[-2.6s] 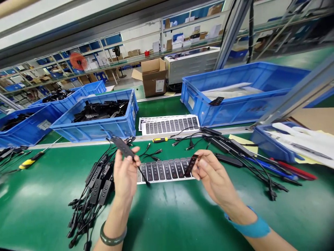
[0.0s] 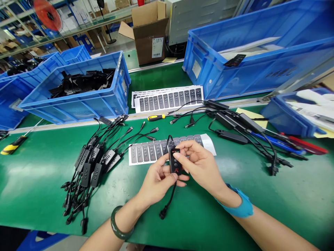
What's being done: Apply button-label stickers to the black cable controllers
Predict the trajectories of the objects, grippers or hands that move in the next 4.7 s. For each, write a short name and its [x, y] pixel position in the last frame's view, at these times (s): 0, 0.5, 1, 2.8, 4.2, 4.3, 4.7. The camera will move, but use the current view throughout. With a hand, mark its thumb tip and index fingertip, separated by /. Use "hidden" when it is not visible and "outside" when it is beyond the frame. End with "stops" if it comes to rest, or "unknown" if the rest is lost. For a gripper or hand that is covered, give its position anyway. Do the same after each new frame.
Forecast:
black cable controller: [174, 160] [174, 160] [176, 166] hidden [228, 127] stops
black cable controller: hidden hidden hidden [82, 174] [168, 162] stops
black button-label sticker: [176, 160] [175, 159] [176, 166] hidden [228, 127] stops
black button-label sticker: [200, 145] [200, 145] [200, 145] [211, 135] [170, 163] stops
left hand: [184, 173]/[180, 155] [184, 172]/[179, 157] [189, 177]/[187, 175] [93, 180]/[92, 178] [178, 178]/[173, 153] stops
right hand: [174, 153]/[176, 151] [173, 155]/[176, 147] [172, 151]/[170, 154] [219, 130]/[220, 130] [168, 153]/[169, 151] stops

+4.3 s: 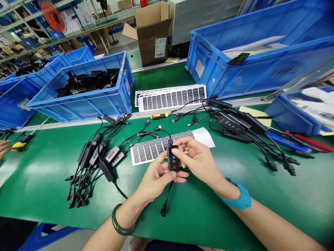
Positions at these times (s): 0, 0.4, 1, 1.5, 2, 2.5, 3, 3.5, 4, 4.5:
black cable controller: [172, 158] [173, 158] [174, 158] [170, 158] [218, 114] [224, 118] [233, 124] stops
black cable controller: [106, 172] [106, 172] [106, 172] [106, 172] [106, 172] [109, 161] [133, 143] [173, 157] stops
black button-label sticker: [174, 158] [174, 159] [174, 158] [171, 159] [192, 147] [212, 136] [233, 124] stops
black button-label sticker: [191, 140] [191, 140] [191, 140] [191, 140] [191, 140] [203, 123] [183, 138] [175, 157] stops
left hand: [182, 172]/[177, 150] [183, 171]/[176, 151] [185, 172]/[182, 166] [178, 161]/[179, 161] [154, 175]/[154, 158] [126, 168]/[118, 158] [140, 146]/[138, 144] [184, 175]/[175, 152] stops
right hand: [172, 149]/[173, 147] [172, 150]/[173, 148] [169, 155]/[167, 148] [171, 153]/[164, 141] [211, 118]/[210, 109] [211, 117]/[216, 117] [192, 132]/[194, 131] [174, 144]/[176, 142] [172, 148]/[173, 147] [172, 149]/[173, 147]

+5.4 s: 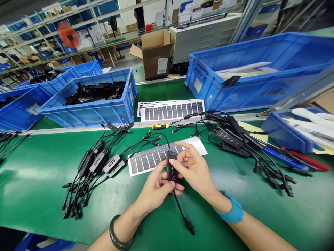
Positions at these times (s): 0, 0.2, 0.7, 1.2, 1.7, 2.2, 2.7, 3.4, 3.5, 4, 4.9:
black cable controller: [172, 168] [171, 166] [168, 168] [206, 140] [230, 140] stops
black cable controller: hidden hidden hidden hidden hidden [97, 164] [156, 159] [166, 166] stops
black button-label sticker: [172, 168] [171, 165] [168, 168] [206, 140] [230, 140] stops
black button-label sticker: [181, 153] [181, 153] [181, 153] [181, 153] [181, 155] [189, 143] [175, 157] [168, 167] stops
left hand: [182, 182]/[175, 161] [183, 185]/[178, 165] [174, 169]/[176, 173] [170, 187]/[170, 171] [160, 196]/[158, 174] [109, 166]/[108, 162] [164, 167]/[160, 158] [174, 183]/[169, 162] stops
right hand: [171, 160]/[173, 147] [166, 172]/[167, 148] [170, 157]/[163, 151] [206, 130]/[199, 121] [179, 146]/[179, 148] [198, 136]/[199, 138] [178, 148]/[180, 148] [166, 159]/[170, 157] stops

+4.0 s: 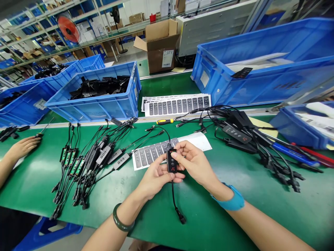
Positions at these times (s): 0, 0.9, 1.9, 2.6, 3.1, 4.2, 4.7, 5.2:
black cable controller: [171, 160] [171, 160] [172, 160] [172, 161] [172, 161] [197, 138] [238, 134] [238, 134]
black button-label sticker: [173, 160] [172, 161] [173, 161] [173, 161] [172, 161] [197, 138] [238, 134] [238, 134]
black button-label sticker: [178, 148] [178, 148] [178, 148] [178, 148] [178, 148] [178, 148] [181, 150] [191, 135]
left hand: [180, 175]/[174, 155] [180, 173]/[175, 156] [178, 175]/[176, 157] [180, 173]/[175, 156] [180, 173]/[177, 156] [170, 169]/[171, 159] [157, 179]/[158, 163] [120, 165]/[119, 160]
right hand: [171, 153]/[175, 151] [171, 152]/[174, 151] [172, 153]/[176, 151] [171, 153]/[175, 152] [171, 153]/[179, 146] [201, 132]/[194, 120] [179, 143]/[176, 142] [204, 128]/[205, 130]

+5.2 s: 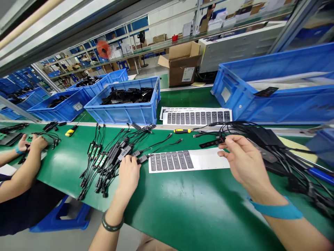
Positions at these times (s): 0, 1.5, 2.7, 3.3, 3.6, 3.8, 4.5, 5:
black cable controller: [133, 157] [191, 164] [193, 168] [192, 166] [193, 165] [216, 151] [255, 148] [255, 148]
black cable controller: hidden hidden hidden hidden hidden hidden [124, 154] [132, 142]
black button-label sticker: [210, 144] [193, 163] [193, 168] [192, 166] [194, 165] [216, 151] [255, 148] [255, 148]
black button-label sticker: [188, 160] [188, 160] [188, 160] [188, 160] [188, 160] [188, 160] [193, 150] [201, 149]
white sticker backing sheet: [188, 160] [188, 160] [188, 160] [188, 160] [188, 160] [188, 160] [179, 155] [181, 155]
left hand: [138, 163]/[138, 159] [198, 179]/[195, 165] [202, 178]/[199, 175] [204, 183]/[199, 169] [205, 184]/[200, 168] [188, 181]/[190, 169] [152, 175]/[157, 165] [136, 144]/[132, 139]
right hand: [224, 138]/[225, 141] [190, 158]/[192, 157] [193, 153]/[186, 157] [188, 159]/[182, 149] [188, 158]/[182, 148] [215, 142]/[208, 134] [198, 143]/[199, 146] [210, 144]/[211, 146]

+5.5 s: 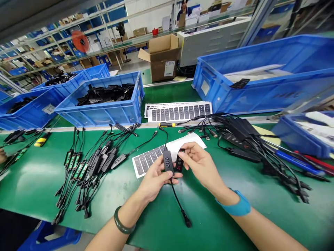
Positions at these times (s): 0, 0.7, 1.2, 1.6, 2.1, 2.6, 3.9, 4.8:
black cable controller: [168, 162] [173, 166] [173, 166] [173, 167] [174, 166] [173, 170] [231, 138] [231, 138]
black cable controller: hidden hidden hidden hidden hidden hidden [111, 156] [164, 158]
black button-label sticker: [180, 160] [175, 166] [175, 166] [174, 166] [174, 166] [173, 170] [231, 138] [231, 138]
black button-label sticker: [165, 153] [165, 153] [165, 153] [165, 153] [165, 153] [165, 153] [180, 141] [179, 157]
left hand: [177, 172]/[172, 156] [182, 183]/[174, 157] [181, 180]/[174, 156] [183, 179]/[173, 154] [184, 182]/[180, 161] [180, 169]/[181, 171] [120, 169]/[125, 159] [173, 169]/[168, 153]
right hand: [178, 152]/[181, 150] [172, 160]/[173, 156] [172, 160]/[173, 156] [172, 161]/[172, 156] [170, 170]/[171, 148] [174, 156]/[168, 154] [186, 138]/[187, 141] [183, 148]/[185, 149]

